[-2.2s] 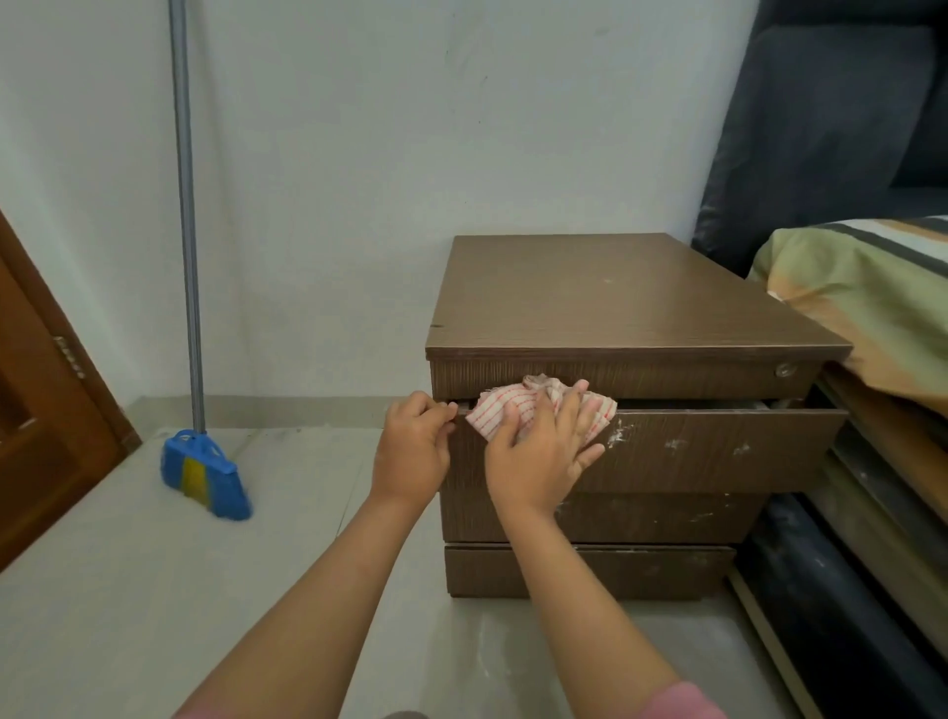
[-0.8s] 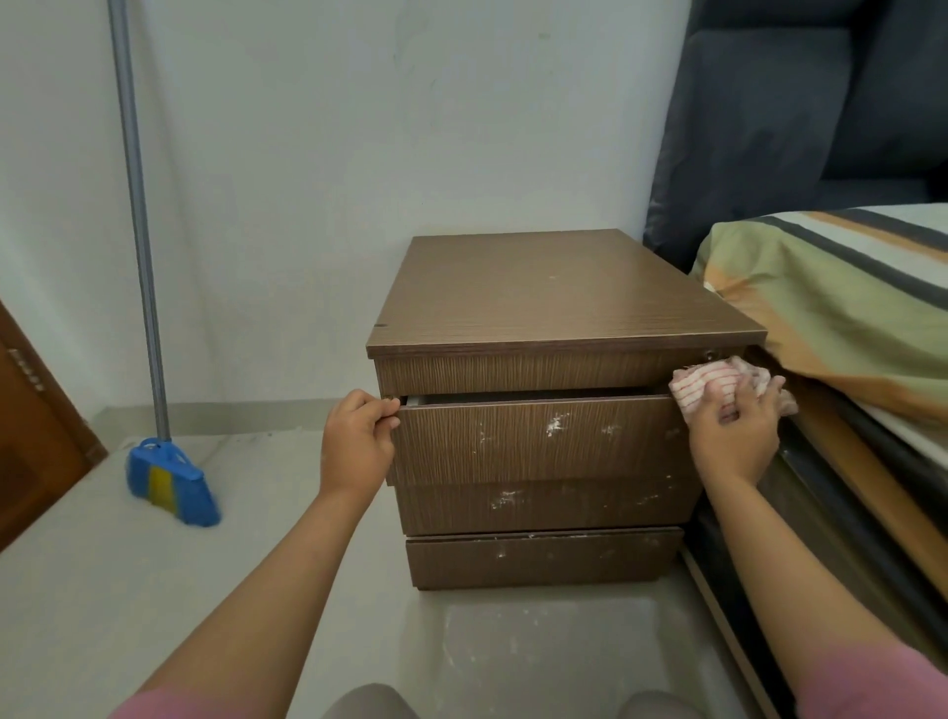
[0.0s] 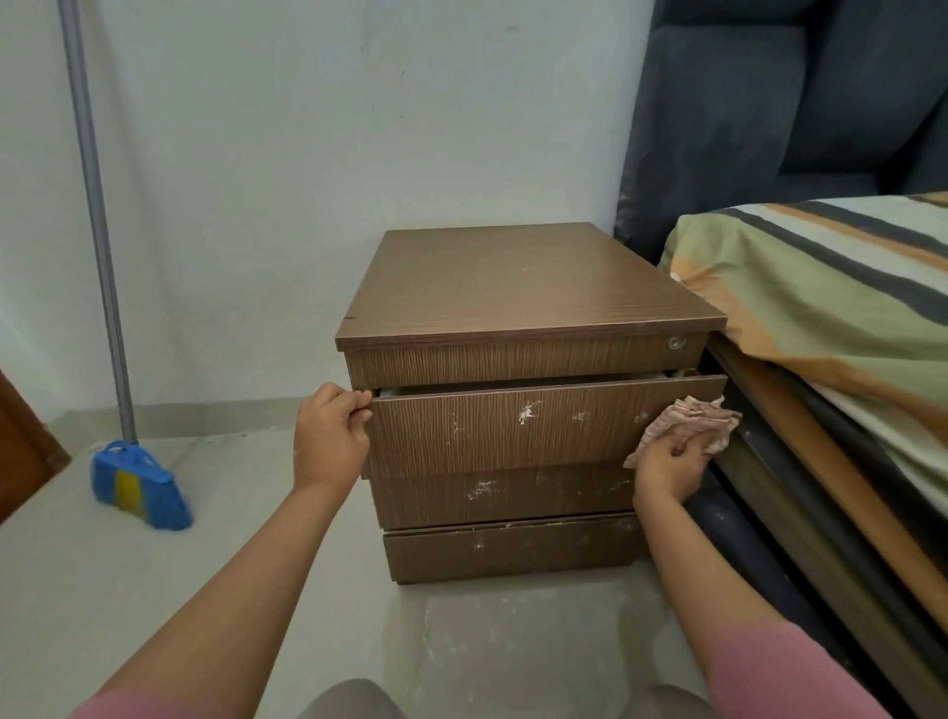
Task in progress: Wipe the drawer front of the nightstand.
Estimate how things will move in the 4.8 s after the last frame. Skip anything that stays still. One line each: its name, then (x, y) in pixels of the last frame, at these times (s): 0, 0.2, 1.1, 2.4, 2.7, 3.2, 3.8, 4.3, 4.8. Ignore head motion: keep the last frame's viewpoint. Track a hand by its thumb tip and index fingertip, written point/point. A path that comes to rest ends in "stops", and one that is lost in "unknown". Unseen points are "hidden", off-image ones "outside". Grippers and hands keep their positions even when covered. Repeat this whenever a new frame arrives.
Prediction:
red and white checked cloth: (686, 426) (679, 423) (667, 423) (563, 415) (574, 437) (520, 407) (520, 421) (451, 434) (584, 416)
right hand: (679, 429)/(709, 426) (675, 416)/(722, 417) (638, 409)/(695, 404) (517, 408)/(576, 395) (532, 429)/(591, 416) (471, 407)/(529, 390) (471, 423)/(528, 406) (403, 445)/(450, 418) (533, 421)/(590, 402)

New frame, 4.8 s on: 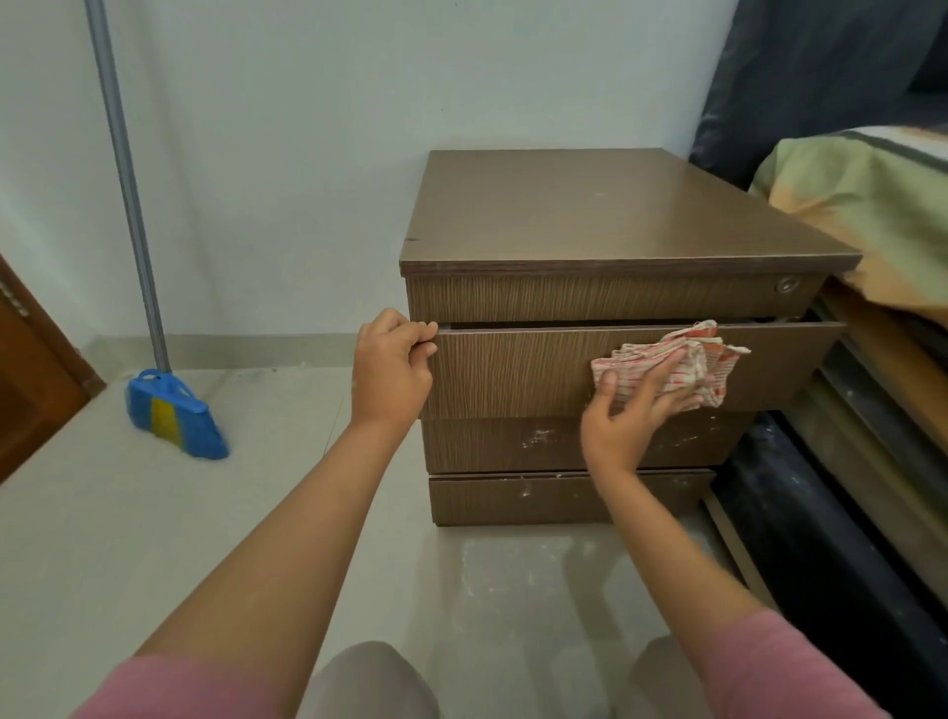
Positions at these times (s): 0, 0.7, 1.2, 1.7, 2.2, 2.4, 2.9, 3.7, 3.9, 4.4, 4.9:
red and white checked cloth: (670, 366) (697, 350) (764, 370) (704, 354) (637, 339) (688, 335) (779, 337) (791, 359) (765, 380) (745, 373) (736, 373)
wood-grain drawer: (628, 371) (618, 372) (617, 374) (610, 365) (611, 363) (612, 364) (615, 364) (611, 366) (612, 365) (608, 358) (602, 355)
left hand: (427, 339)/(434, 327) (422, 342)/(430, 329) (423, 341)/(433, 327) (425, 334)/(432, 320) (423, 333)/(430, 321) (421, 334)/(432, 322) (423, 335)/(432, 323) (422, 336)/(430, 323) (420, 335)/(429, 322) (419, 331)/(427, 314) (449, 433)/(430, 401)
right hand: (609, 368)/(677, 350) (644, 323)/(710, 314) (722, 345)/(786, 344) (662, 351)/(731, 339) (577, 335)/(624, 301) (630, 330)/(674, 301) (729, 324)/(771, 301) (761, 342)/(825, 338) (744, 363)/(806, 360) (703, 357)/(763, 353) (700, 363)/(754, 362)

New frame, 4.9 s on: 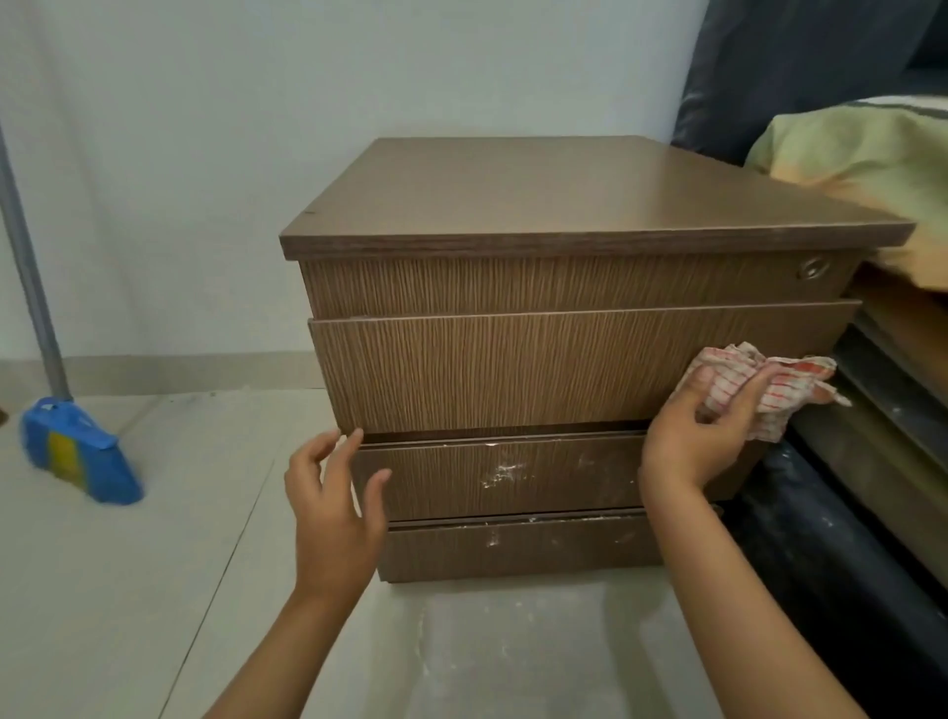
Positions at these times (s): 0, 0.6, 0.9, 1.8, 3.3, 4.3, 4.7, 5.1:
red and white checked cloth: (758, 385) (720, 412) (582, 531) (584, 471) (784, 466) (569, 462) (509, 464) (478, 472)
wood-grain drawer: (560, 474) (552, 487) (565, 631) (584, 613) (599, 618) (583, 618) (571, 615) (567, 613)
left hand: (383, 472)/(356, 430) (370, 451)/(364, 430) (347, 497)/(343, 472) (359, 487)/(360, 462) stops
right hand: (711, 373)/(781, 370) (686, 413)/(743, 401) (539, 519)/(594, 502) (520, 458)/(557, 429) (761, 452)/(806, 435) (504, 472)/(552, 427) (453, 480)/(490, 430) (414, 489)/(436, 436)

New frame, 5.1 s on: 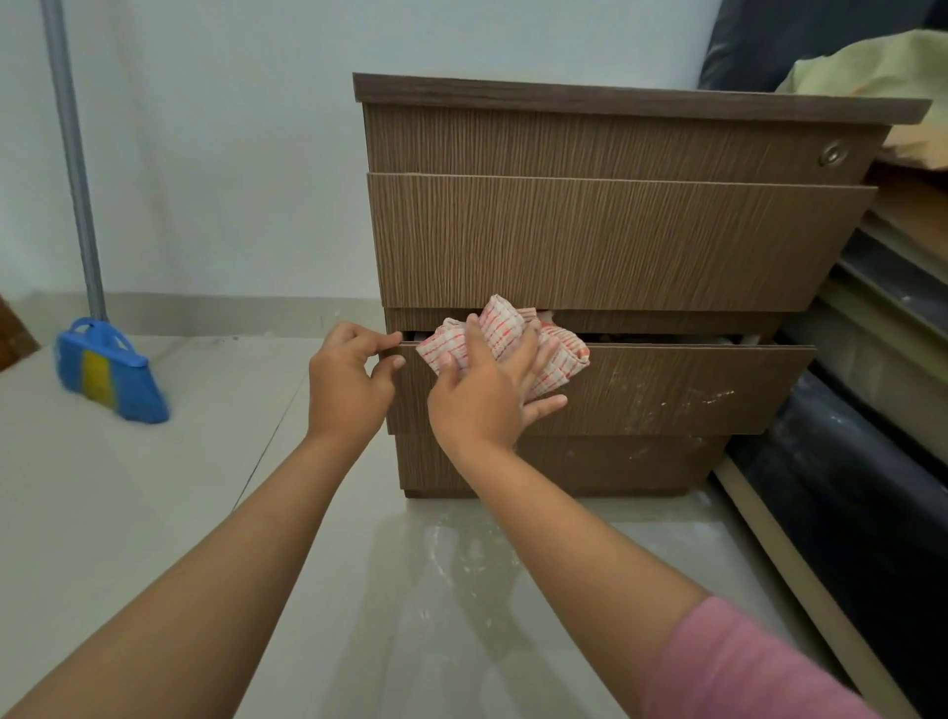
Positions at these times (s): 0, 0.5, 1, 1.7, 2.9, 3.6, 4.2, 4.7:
red and white checked cloth: (507, 344) (488, 350) (525, 355) (674, 359) (691, 377) (646, 373) (611, 388) (546, 409)
right hand: (447, 356)/(469, 311) (433, 368)/(431, 334) (485, 394)/(501, 327) (608, 375)/(677, 331) (630, 365)/(707, 351) (594, 367)/(659, 348) (556, 382)/(618, 364) (493, 410)/(549, 390)

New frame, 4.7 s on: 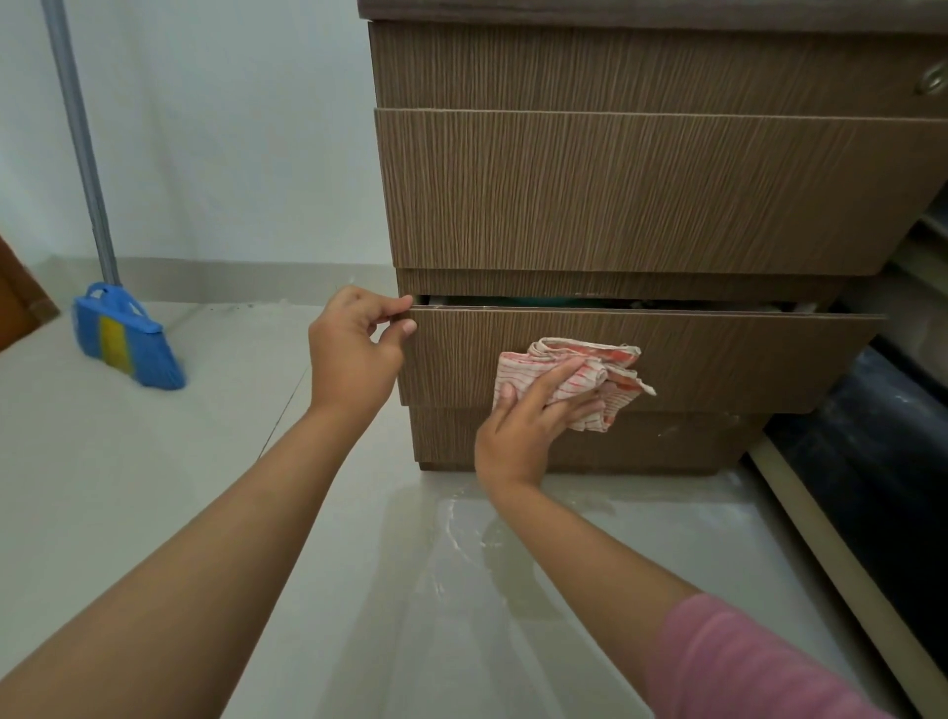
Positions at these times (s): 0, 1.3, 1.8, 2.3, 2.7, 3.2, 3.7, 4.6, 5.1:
red and white checked cloth: (572, 381) (525, 330) (501, 337) (496, 339) (496, 339) (497, 341) (528, 380) (532, 381) (647, 351)
right hand: (514, 381)/(576, 360) (461, 331)/(499, 290) (441, 358)/(458, 311) (424, 329)/(443, 294) (428, 327)/(436, 295) (435, 338)/(435, 302) (478, 383)/(525, 344) (485, 394)/(522, 346) (585, 341)/(658, 308)

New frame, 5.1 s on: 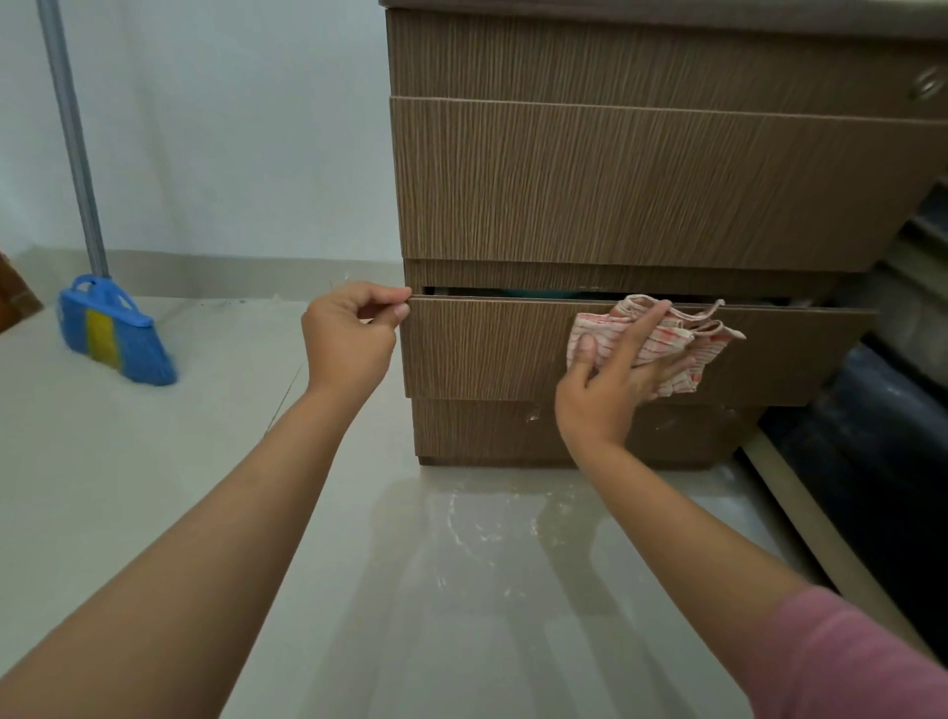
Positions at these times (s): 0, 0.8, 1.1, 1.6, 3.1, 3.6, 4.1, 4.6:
red and white checked cloth: (653, 344) (650, 327) (647, 331) (626, 361) (635, 423) (710, 425) (752, 424) (746, 422)
wood-grain drawer: (627, 351) (611, 335) stops
wood-grain drawer: (555, 434) (555, 434) (555, 434) (570, 417) (605, 460) (615, 461) stops
left hand: (401, 306)/(409, 285) (408, 296)/(410, 273) (431, 373)/(412, 340) (415, 393)/(416, 387) (409, 420)/(412, 413) stops
right hand: (592, 333)/(664, 302) (587, 316)/(670, 299) (590, 322)/(668, 302) (599, 362)/(647, 338) (598, 410)/(644, 395) (677, 408)/(720, 393) (730, 409)/(768, 395) (723, 410)/(745, 417)

